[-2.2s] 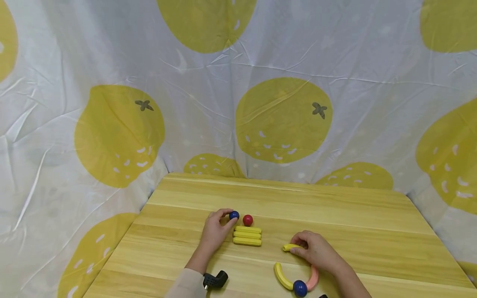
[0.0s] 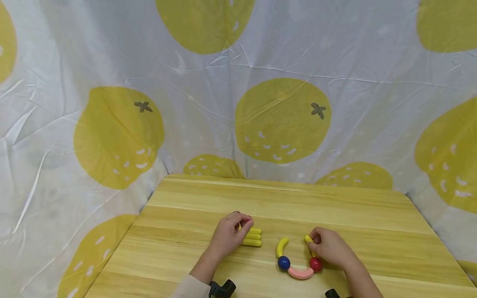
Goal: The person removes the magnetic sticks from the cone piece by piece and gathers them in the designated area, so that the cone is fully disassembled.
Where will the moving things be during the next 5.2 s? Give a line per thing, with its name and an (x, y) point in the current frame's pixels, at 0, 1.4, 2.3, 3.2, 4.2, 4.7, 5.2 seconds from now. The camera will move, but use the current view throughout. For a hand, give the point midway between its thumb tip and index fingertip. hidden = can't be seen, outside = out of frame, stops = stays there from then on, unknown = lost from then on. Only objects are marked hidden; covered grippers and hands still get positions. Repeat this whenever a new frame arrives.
blue magnetic ball: (284, 262) (271, 239) (278, 242) (280, 246) (282, 258) stops
red magnetic ball: (315, 264) (290, 266) (292, 274) (293, 277) (296, 293) (300, 294) (301, 295)
curved yellow magnetic stick: (310, 243) (301, 252) (321, 238) hidden (322, 239) stops
curved yellow magnetic stick: (280, 246) (285, 233) (294, 239) (294, 243) (295, 249) (316, 231) (328, 232)
curved pink magnetic stick: (300, 275) (272, 251) (277, 253) (278, 256) (283, 282) stops
left hand: (248, 224) (291, 270) (293, 277) (292, 278) (281, 258) (283, 261) (284, 262)
right hand: (304, 245) (294, 248) (312, 235) (293, 238) (286, 254) (307, 233) (322, 234)

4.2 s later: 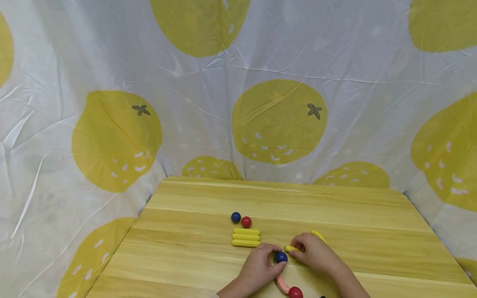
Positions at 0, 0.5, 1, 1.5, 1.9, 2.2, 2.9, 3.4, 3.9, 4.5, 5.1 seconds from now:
blue magnetic ball: (280, 258) (282, 260) (283, 261) (283, 261) (281, 259) (280, 258) (276, 253) (278, 251) (278, 247) (248, 218) (222, 213)
red magnetic ball: (295, 293) (299, 294) (300, 295) (300, 294) (304, 291) (305, 288) hidden hidden hidden hidden hidden
curved yellow magnetic stick: (294, 249) (314, 231) (326, 232) (325, 233) (325, 234) stops
curved pink magnetic stick: (282, 282) (284, 284) (284, 285) (284, 284) (286, 283) (287, 281) (289, 267) (290, 263) (290, 258) (288, 253) (289, 249)
left hand: (280, 259) (281, 262) (282, 262) (283, 262) (281, 259) (281, 258) (278, 254) (277, 252) (276, 247) (246, 218) (219, 213)
right hand: (285, 254) (306, 233) (320, 233) (317, 234) (317, 232) (308, 229) (283, 268) (284, 265) (283, 261) (281, 254) (280, 249)

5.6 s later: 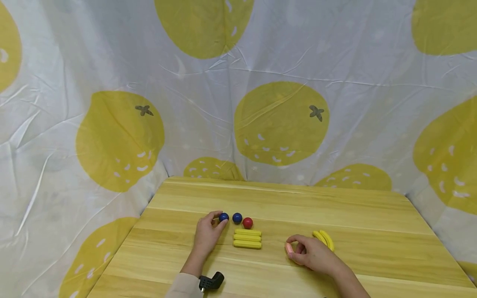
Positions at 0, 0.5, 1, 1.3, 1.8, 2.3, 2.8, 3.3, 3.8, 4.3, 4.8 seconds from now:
red magnetic ball: hidden hidden (309, 268) (310, 268) (286, 266) (281, 266) (280, 264) (278, 263) (272, 254) (244, 224) (215, 215)
curved pink magnetic stick: (291, 250) (291, 250) (296, 257) (297, 258) (296, 253) (295, 258) (294, 261) (293, 261) (299, 250) (323, 231) (336, 235)
left hand: (220, 217) (221, 218) (222, 218) (222, 219) (220, 214) (240, 218) (281, 266) (279, 267) (273, 257) (242, 226) (214, 214)
right hand: (281, 250) (282, 250) (288, 251) (288, 255) (289, 258) (288, 263) (289, 266) (287, 266) (293, 255) (314, 232) (329, 235)

